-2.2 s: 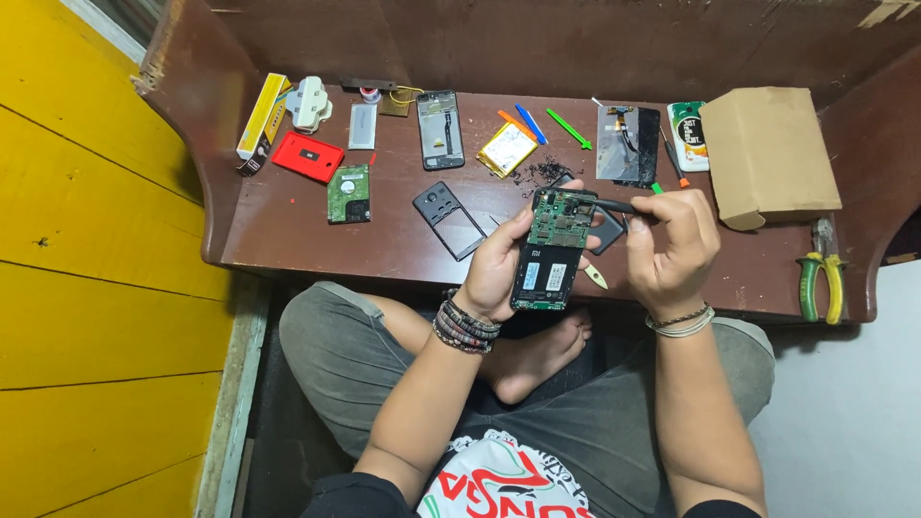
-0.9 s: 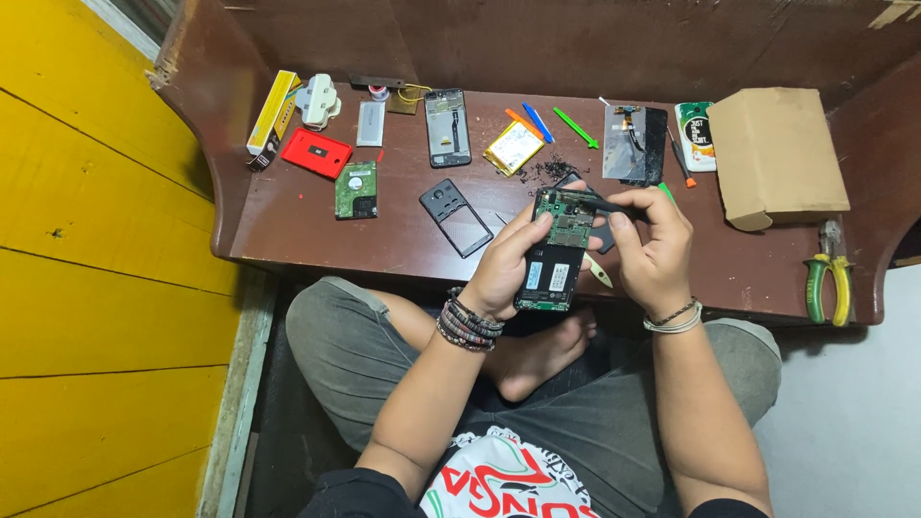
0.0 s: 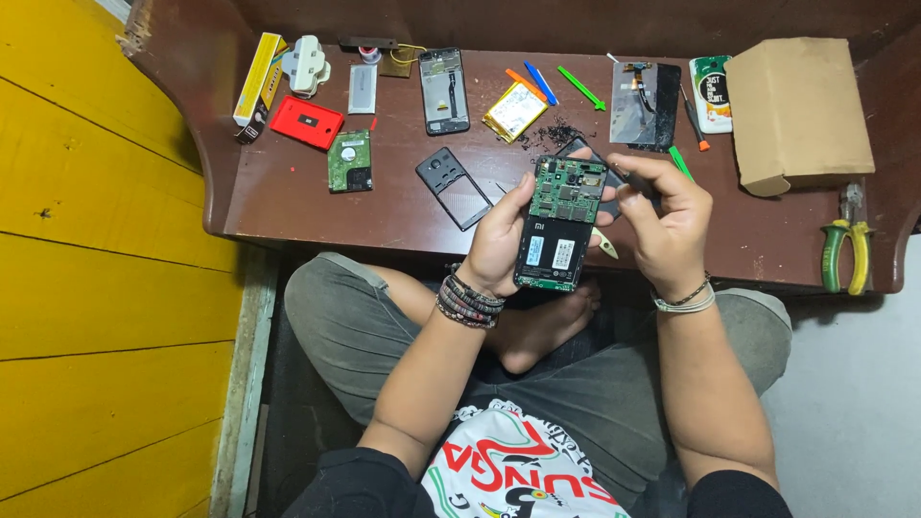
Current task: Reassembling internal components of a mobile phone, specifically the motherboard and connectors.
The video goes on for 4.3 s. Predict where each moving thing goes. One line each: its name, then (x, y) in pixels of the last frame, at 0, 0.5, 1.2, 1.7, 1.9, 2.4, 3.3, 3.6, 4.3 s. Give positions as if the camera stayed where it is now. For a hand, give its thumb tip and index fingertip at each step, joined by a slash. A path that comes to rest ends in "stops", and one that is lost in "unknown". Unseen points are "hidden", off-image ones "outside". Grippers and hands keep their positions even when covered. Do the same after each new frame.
opened black phone chassis: (558, 226) (557, 226) (553, 229) (560, 233) (561, 232) (550, 222) (529, 212) (541, 219) (524, 217)
green phone motherboard: (568, 191) (567, 193) (564, 195) (573, 202) (574, 202) (551, 219) (537, 247) (548, 255) (531, 244)
black screwdriver with blue cap: (633, 183) (610, 197) (608, 198) (626, 193) (625, 197) (613, 228) (602, 277) (612, 245) (610, 217)
left hand: (530, 167)/(586, 154) (527, 184)/(564, 177) (532, 177)/(578, 157) (548, 185)/(589, 167) (550, 184)/(593, 165) (518, 177)/(562, 146) (530, 207)/(529, 151) (541, 215)/(542, 151) (509, 189)/(522, 157)
right hand: (617, 188)/(612, 159) (579, 215)/(594, 165) (558, 225)/(578, 170) (603, 191)/(608, 178) (601, 190)/(605, 181) (582, 206)/(596, 206) (577, 241)/(585, 233) (576, 230)/(584, 214) (588, 212)/(594, 203)

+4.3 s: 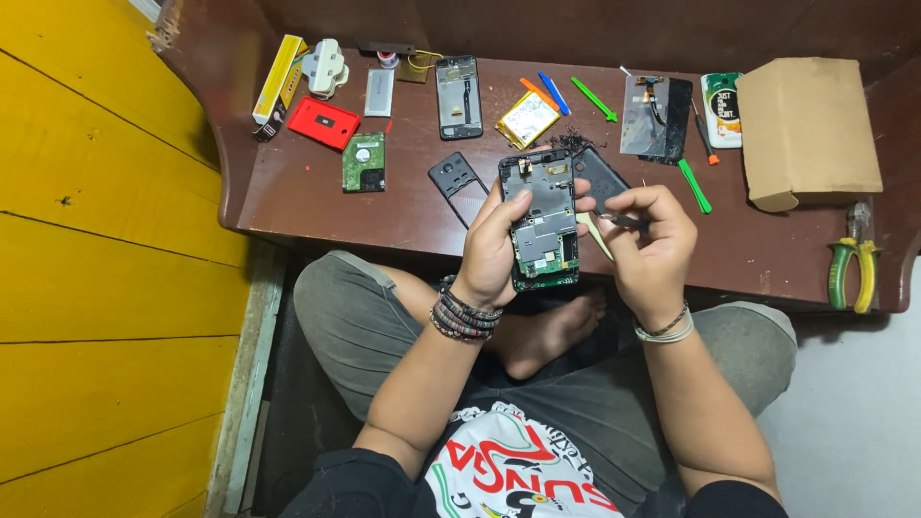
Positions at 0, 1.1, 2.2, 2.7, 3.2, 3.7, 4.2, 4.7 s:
opened black phone chassis: (540, 219) (548, 218) (570, 222) (573, 214) (565, 214) (571, 220) (580, 226) (582, 226)
green phone motherboard: (545, 246) (545, 246) (571, 198) (557, 198) (558, 214) (569, 258) (574, 265) (570, 231)
black screwdriver with blue cap: (625, 222) (585, 265) (630, 235) (675, 213) (625, 253) (659, 257) (644, 289) (633, 278)
left hand: (526, 191)/(540, 160) (515, 180)/(546, 151) (540, 203)/(530, 153) (554, 214)/(550, 193) (574, 223)/(576, 205) (612, 285)/(590, 247) (610, 283)/(595, 255) (578, 228)/(574, 200)
right hand: (602, 216)/(610, 208) (577, 231)/(573, 222) (597, 196)/(597, 199) (629, 199)/(619, 195) (592, 213)/(603, 214) (619, 227)/(625, 225) (619, 236)/(629, 239) (607, 237)/(615, 238)

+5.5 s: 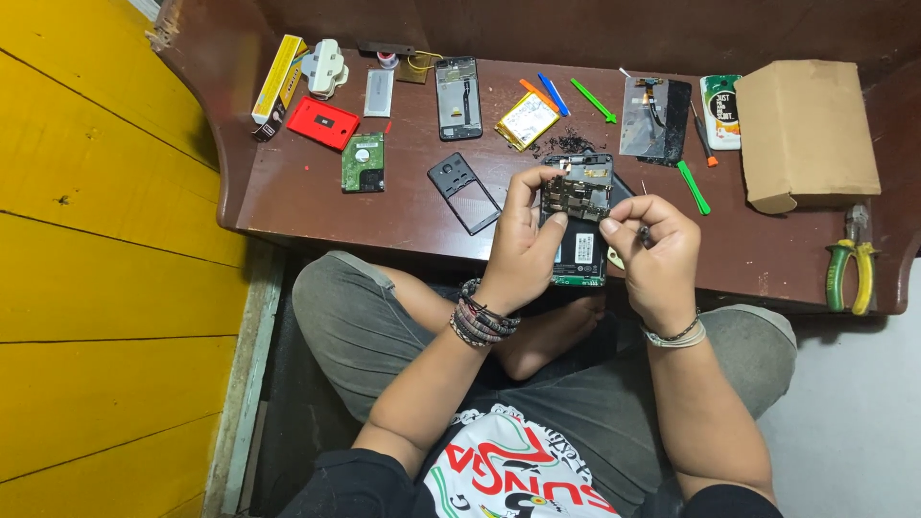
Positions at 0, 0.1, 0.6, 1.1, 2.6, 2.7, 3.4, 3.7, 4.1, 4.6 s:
opened black phone chassis: (577, 223) (577, 223) (576, 219) (573, 218) (571, 209) (571, 209) (494, 201) (479, 197) stops
green phone motherboard: (576, 199) (576, 199) (574, 196) (571, 196) (551, 222) (551, 223) (476, 204) (462, 203) (451, 203) (460, 196)
black screwdriver with blue cap: (645, 236) (644, 236) (636, 234) (628, 237) (638, 278) (632, 279) (602, 222) (584, 218) (566, 225) (544, 215)
left hand: (560, 220)/(564, 175) (559, 217)/(567, 172) (556, 212)/(545, 171) (565, 210)/(542, 178) (582, 221)/(554, 184) (579, 223)/(556, 184) (499, 200)/(473, 178) (481, 200)/(454, 179) (473, 196)/(445, 174) (479, 193)/(452, 172)
right hand: (604, 221)/(612, 217) (606, 220)/(611, 216) (602, 218)/(609, 214) (600, 219)/(605, 216) (619, 216)/(619, 221) (615, 216)/(616, 220) (562, 213)/(556, 222) (567, 226)/(571, 232) (560, 235)/(581, 241) (552, 233)/(569, 234)

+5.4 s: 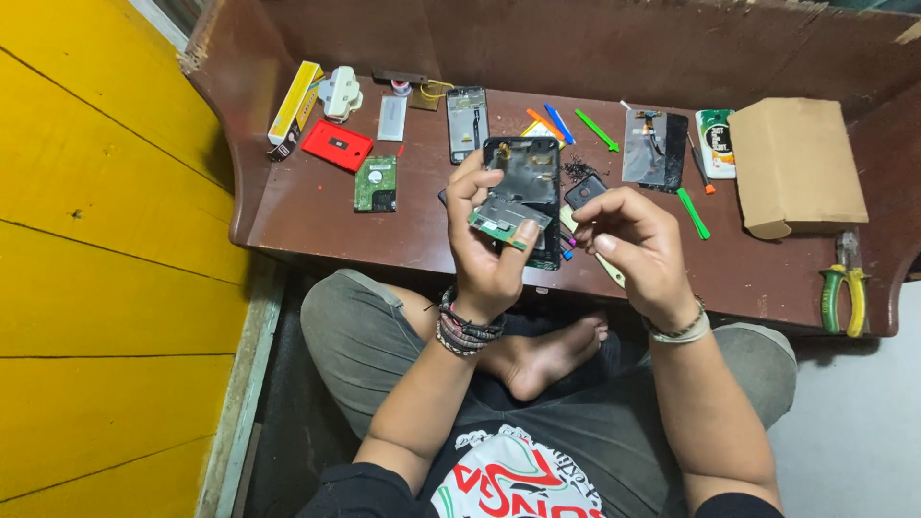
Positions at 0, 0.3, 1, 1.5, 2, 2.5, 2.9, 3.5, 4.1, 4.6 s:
opened black phone chassis: (521, 201) (541, 200) (571, 204) (578, 207) (578, 209) (579, 208) (577, 209) (577, 212) stops
green phone motherboard: (509, 222) (527, 235) (556, 241) (564, 256) stops
left hand: (538, 217)/(504, 180) (558, 234)/(516, 184) (591, 241)/(548, 185) (601, 259)/(556, 204) (604, 259)/(559, 204) stops
right hand: (595, 241)/(578, 215) (596, 233)/(603, 224) (614, 232)/(623, 228) (622, 241)/(618, 242) (628, 240)/(619, 239) (625, 241)/(618, 240) (624, 239)/(616, 241) (631, 237)/(630, 238) (625, 237)/(623, 242) (621, 239)/(629, 243)

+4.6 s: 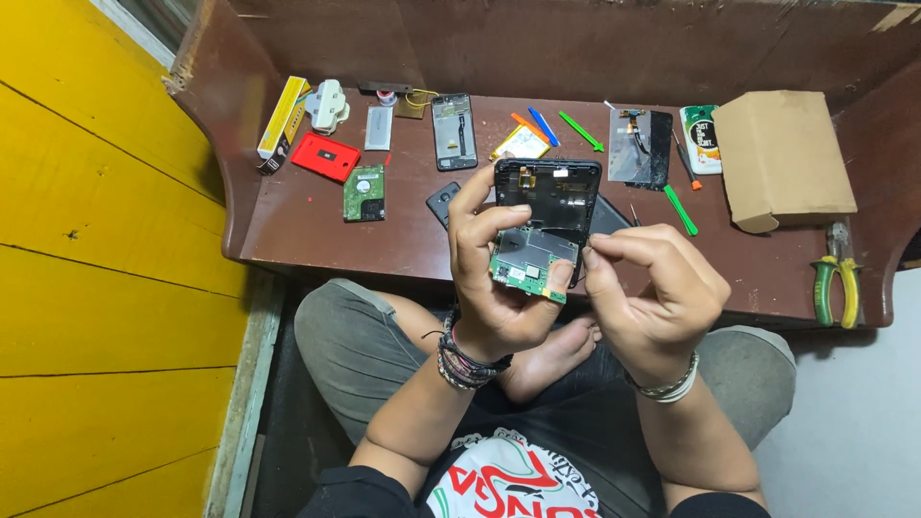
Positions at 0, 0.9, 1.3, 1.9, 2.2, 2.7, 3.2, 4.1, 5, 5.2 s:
opened black phone chassis: (543, 220) (543, 222) (546, 223) (546, 224) (544, 226) (543, 228) (543, 229) (546, 247) (537, 249) (533, 244)
green phone motherboard: (534, 263) (533, 267) (539, 270) (540, 276) (541, 276) (539, 279) (539, 279) (543, 304) (532, 304) (524, 295)
left hand: (565, 262)/(523, 214) (567, 268)/(522, 221) (576, 272)/(532, 225) (577, 274)/(531, 230) (576, 276)/(530, 231) (581, 277)/(532, 233) (577, 279)/(531, 234) (581, 302)/(523, 257) (573, 305)/(510, 255) (558, 299)/(504, 237)
right hand: (587, 240)/(595, 244) (589, 242)/(591, 246) (592, 241)/(587, 248) (593, 241)/(586, 251) (588, 244)/(583, 254) (584, 248)/(583, 254) (594, 241)/(581, 252) (575, 281)/(589, 268) (573, 282)/(577, 272) (560, 284)/(569, 270)

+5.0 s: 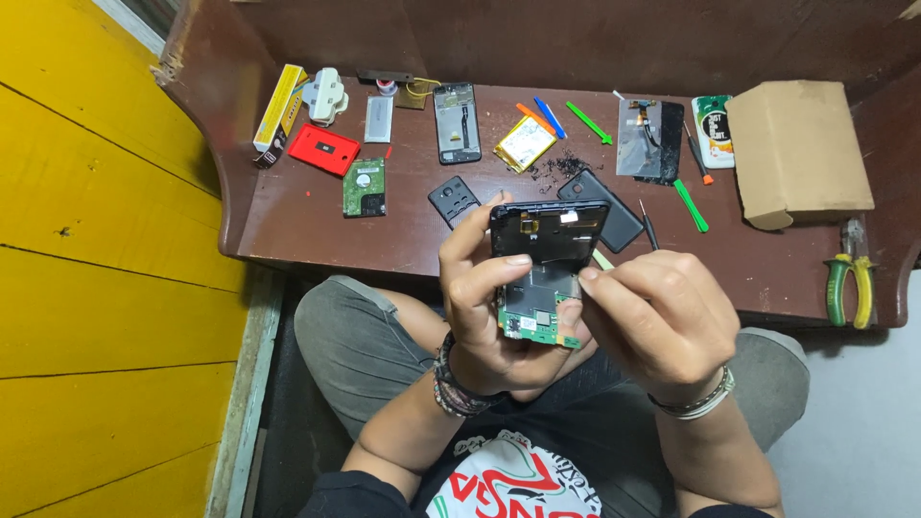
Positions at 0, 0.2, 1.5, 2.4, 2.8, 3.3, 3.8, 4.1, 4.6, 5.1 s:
opened black phone chassis: (545, 253) (542, 248) (540, 240) (552, 242) (544, 237) (536, 235) (538, 237) (544, 238) stops
green phone motherboard: (540, 311) (532, 301) (542, 199) (562, 211) (548, 205) (540, 203) (538, 226) (533, 238) (535, 256) (536, 249)
left hand: (582, 311)/(518, 261) (566, 305)/(511, 242) (529, 225)/(508, 176) (534, 223)/(545, 214) (515, 214)/(524, 209) (504, 214)/(514, 209) (508, 226)/(519, 215) (523, 235)/(528, 208) (526, 241)/(530, 234) (528, 242)/(528, 221)
right hand: (581, 285)/(586, 275) (569, 288)/(578, 273) (574, 228)/(575, 241) (591, 225)/(582, 223) (590, 234)/(588, 210) (569, 247)/(572, 227) (552, 243)/(564, 235) (565, 238)/(566, 237) (554, 250)/(575, 243) (561, 249)/(563, 248)

